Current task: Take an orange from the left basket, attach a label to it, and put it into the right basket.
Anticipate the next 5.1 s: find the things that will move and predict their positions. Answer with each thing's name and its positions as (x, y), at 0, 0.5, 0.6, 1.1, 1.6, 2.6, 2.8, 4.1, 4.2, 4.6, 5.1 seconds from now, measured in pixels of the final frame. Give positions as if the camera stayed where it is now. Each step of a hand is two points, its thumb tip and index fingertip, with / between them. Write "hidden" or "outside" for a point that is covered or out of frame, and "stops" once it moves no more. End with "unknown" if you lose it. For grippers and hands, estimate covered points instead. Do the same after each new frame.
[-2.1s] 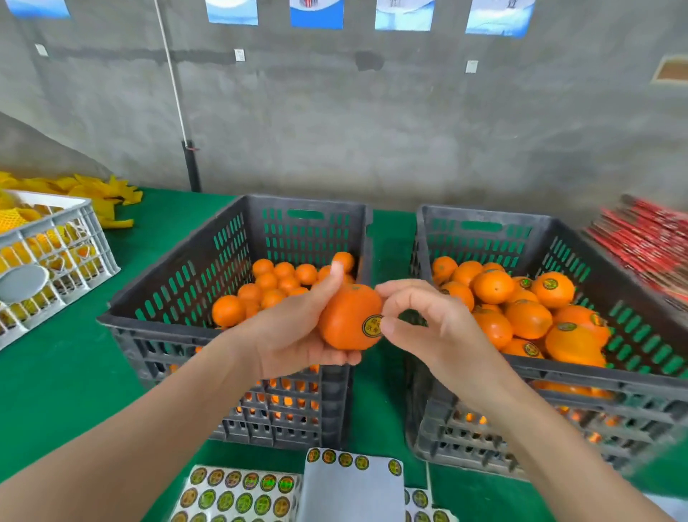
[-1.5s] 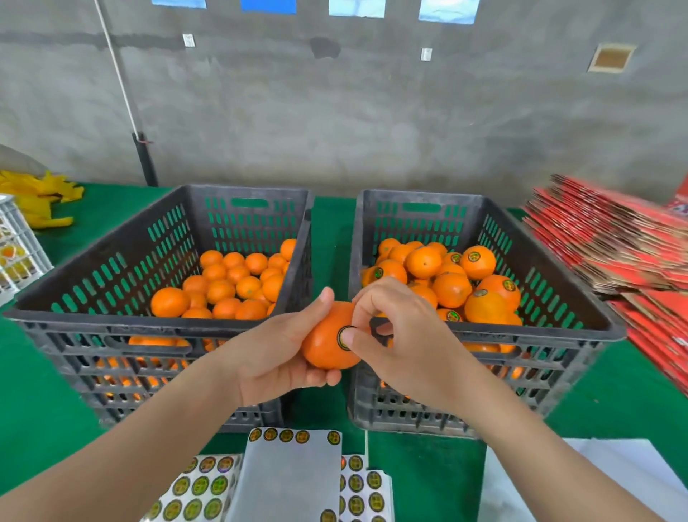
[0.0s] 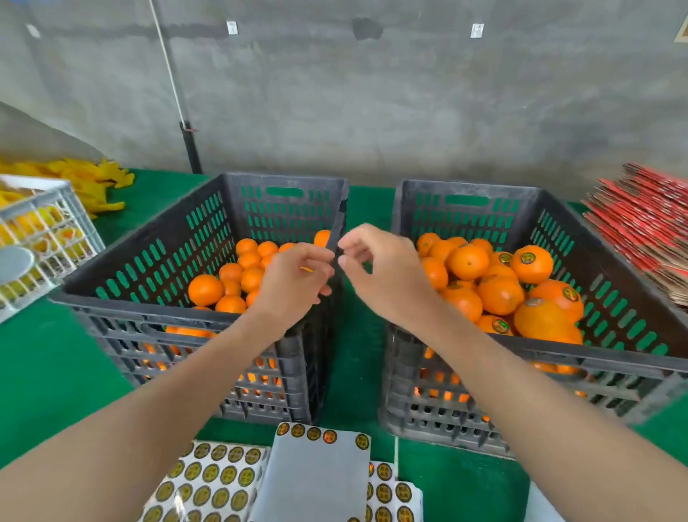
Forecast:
orange: hidden hidden hidden (250, 286) (241, 327) (262, 477) (277, 462) (321, 438) (321, 446) (338, 417) (339, 415)
mostly used sticker sheet: (315, 477) (315, 477) (315, 477) (315, 477) (315, 477) (314, 496) (320, 495) outside outside outside outside
round gold label: (362, 441) (362, 441) (362, 441) (362, 441) (362, 441) (362, 441) (360, 422) hidden hidden (364, 425) (350, 422)
left hand: (321, 267)/(329, 259) (252, 314)/(265, 302) (254, 343)/(264, 338) (243, 305)/(277, 279) (243, 374)/(260, 288) (279, 454)/(261, 452) (300, 464)/(287, 431) (333, 440)/(347, 412) (337, 450)/(349, 418) (344, 421)/(360, 389) (347, 418)/(361, 388)
right hand: (340, 255)/(340, 244) (274, 282)/(266, 265) (272, 282)/(264, 264) (291, 268)/(275, 249) (320, 302)/(313, 310) (354, 445)/(364, 420) (353, 438)/(363, 410) (379, 439)/(375, 441) (387, 432)/(384, 439) (366, 422)/(371, 425) (346, 416)/(353, 417)

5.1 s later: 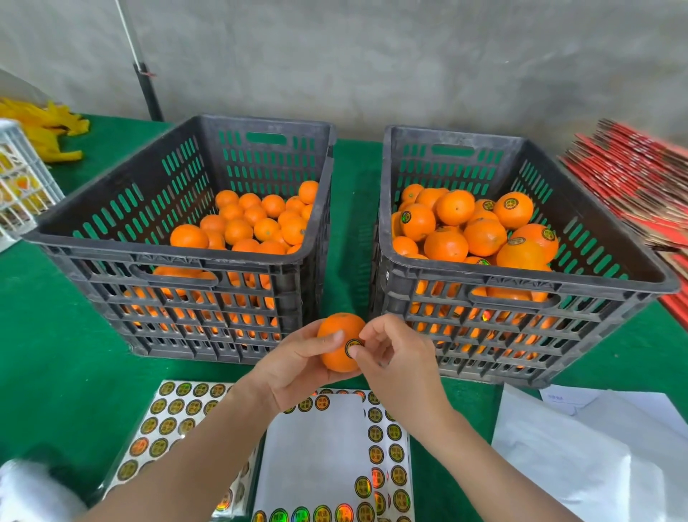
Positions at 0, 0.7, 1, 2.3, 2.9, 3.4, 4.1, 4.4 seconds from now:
orange: (343, 342) (475, 208) (490, 250) (484, 251) stops
orange: hidden hidden hidden hidden (322, 306) (318, 373) (284, 363) (299, 364)
round gold label: (354, 348) (495, 202) (494, 239) hidden hidden hidden hidden hidden
left hand: (354, 341)/(359, 323) (410, 216)/(418, 202) (404, 230)/(417, 213) (225, 272)/(249, 262) (315, 325)/(309, 281) (333, 408)/(325, 350) (301, 368)/(292, 352) (314, 368)/(306, 354)
right hand: (349, 344)/(357, 342) (454, 226)/(481, 173) (485, 267)/(480, 226) (266, 213)/(256, 207) (328, 324)/(338, 269) (365, 374)/(338, 341) (321, 416)/(334, 388) (339, 393)/(334, 385)

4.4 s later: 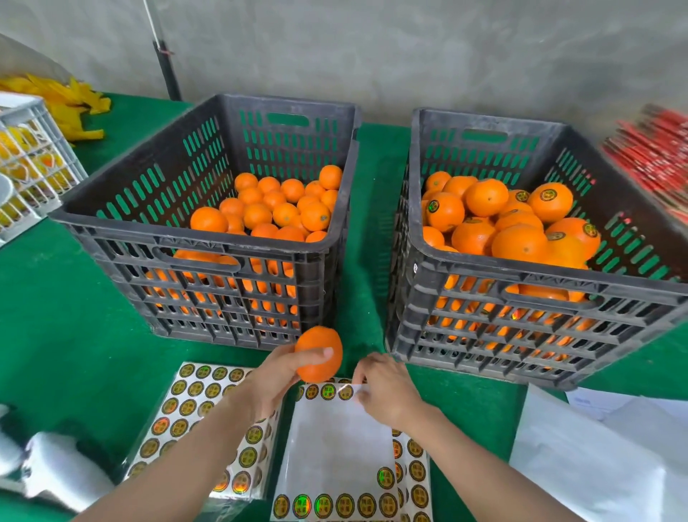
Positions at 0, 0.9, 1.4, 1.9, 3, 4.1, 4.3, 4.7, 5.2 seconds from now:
orange: (318, 354) (341, 355) (336, 344) (355, 332) (502, 168) (454, 175) stops
orange: hidden hidden hidden hidden hidden hidden (196, 253) (267, 160) (322, 329)
mostly used sticker sheet: (335, 452) (345, 453) (346, 398) (346, 398) (346, 398) (346, 398) (346, 398) (346, 398) (341, 446)
round gold label: (345, 392) (367, 368) (381, 352) (368, 339) hidden hidden hidden hidden hidden
left hand: (335, 360)/(324, 344) (353, 363)/(361, 350) (344, 352)/(354, 332) (359, 334)/(378, 318) (466, 231)/(465, 212) (211, 251)/(220, 243) (213, 255)/(231, 241) (284, 205)/(284, 130) (348, 369)/(334, 305)
right hand: (356, 384)/(352, 376) (372, 371)/(368, 377) (380, 353)/(379, 360) (362, 334)/(371, 346) (500, 176)/(519, 138) (267, 223)/(256, 202) (270, 222)/(259, 210) (309, 210)/(299, 206) (349, 386)/(356, 380)

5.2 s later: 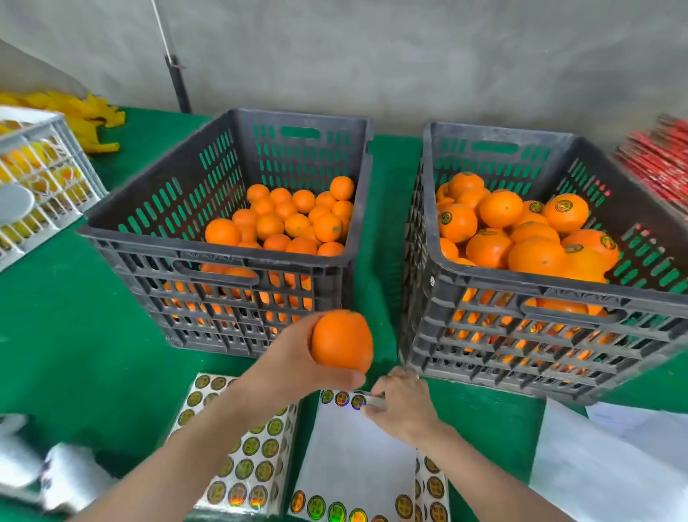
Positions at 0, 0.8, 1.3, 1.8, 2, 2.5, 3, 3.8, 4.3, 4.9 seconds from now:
orange: (342, 343) (366, 393) (369, 391) (357, 397) (355, 388) (364, 372) (376, 374) (460, 167) (446, 186) (446, 186)
orange: (222, 232) (222, 232) (222, 232) (222, 232) (222, 232) (222, 232) (222, 232) (222, 232) (222, 232) (245, 234)
mostly used sticker sheet: (357, 461) (405, 482) (406, 487) (402, 475) stops
round gold label: (358, 401) (377, 399) (391, 398) (407, 388) (402, 365) (376, 378) (383, 386) (465, 159) hidden hidden
left hand: (369, 384)/(353, 319) (379, 414)/(380, 384) (379, 415)/(383, 383) (369, 422)/(374, 382) (361, 430)/(371, 369) (367, 344)/(383, 352) (376, 342)/(386, 346) (460, 232)/(472, 220) (407, 186)/(422, 179) (223, 247)/(243, 226)
right hand: (364, 399)/(370, 393) (386, 392)/(380, 390) (389, 402)/(391, 412) (407, 393)/(412, 398) (394, 403)/(401, 379) (377, 375)/(384, 383) (378, 384)/(394, 345) (449, 180)/(469, 145) (433, 115)/(435, 86) (283, 222)/(277, 199)

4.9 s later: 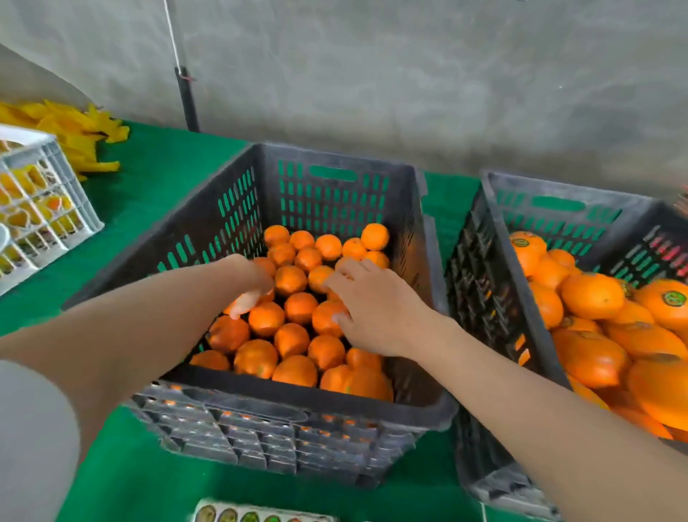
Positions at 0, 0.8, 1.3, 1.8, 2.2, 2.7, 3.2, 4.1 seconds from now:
orange: (288, 329) (490, 469) outside outside outside outside outside outside
left hand: (239, 315)/(263, 283) outside/(495, 397) outside outside outside outside outside outside
right hand: (330, 309)/(321, 274) (520, 461)/(505, 465) outside outside outside outside outside outside

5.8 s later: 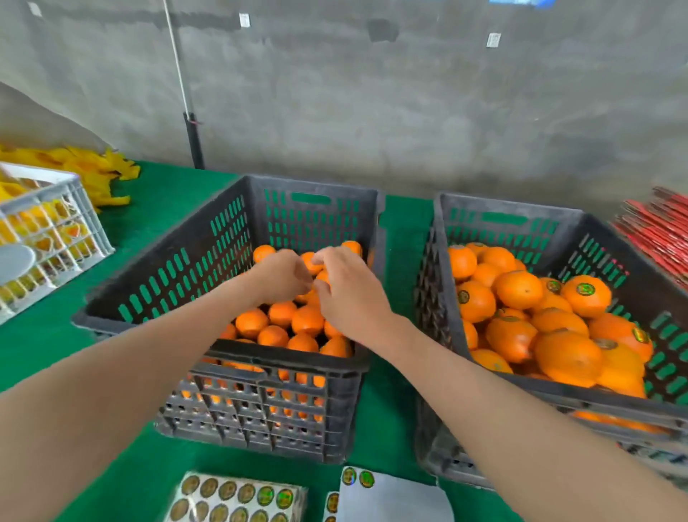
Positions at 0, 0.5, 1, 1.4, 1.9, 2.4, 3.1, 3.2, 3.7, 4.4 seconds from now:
orange: hidden hidden (305, 285) (298, 285) (414, 495) outside outside outside (421, 487) (430, 492)
mostly used sticker sheet: (392, 498) (392, 498) (392, 498) (392, 498) (392, 498) (392, 498) outside outside outside outside
right hand: (319, 274)/(316, 258) (319, 300)/(299, 269) (323, 288)/(307, 264) (331, 306)/(316, 256) (397, 503)/(401, 440) outside (444, 516)/outside (448, 512)/(449, 519) outside outside

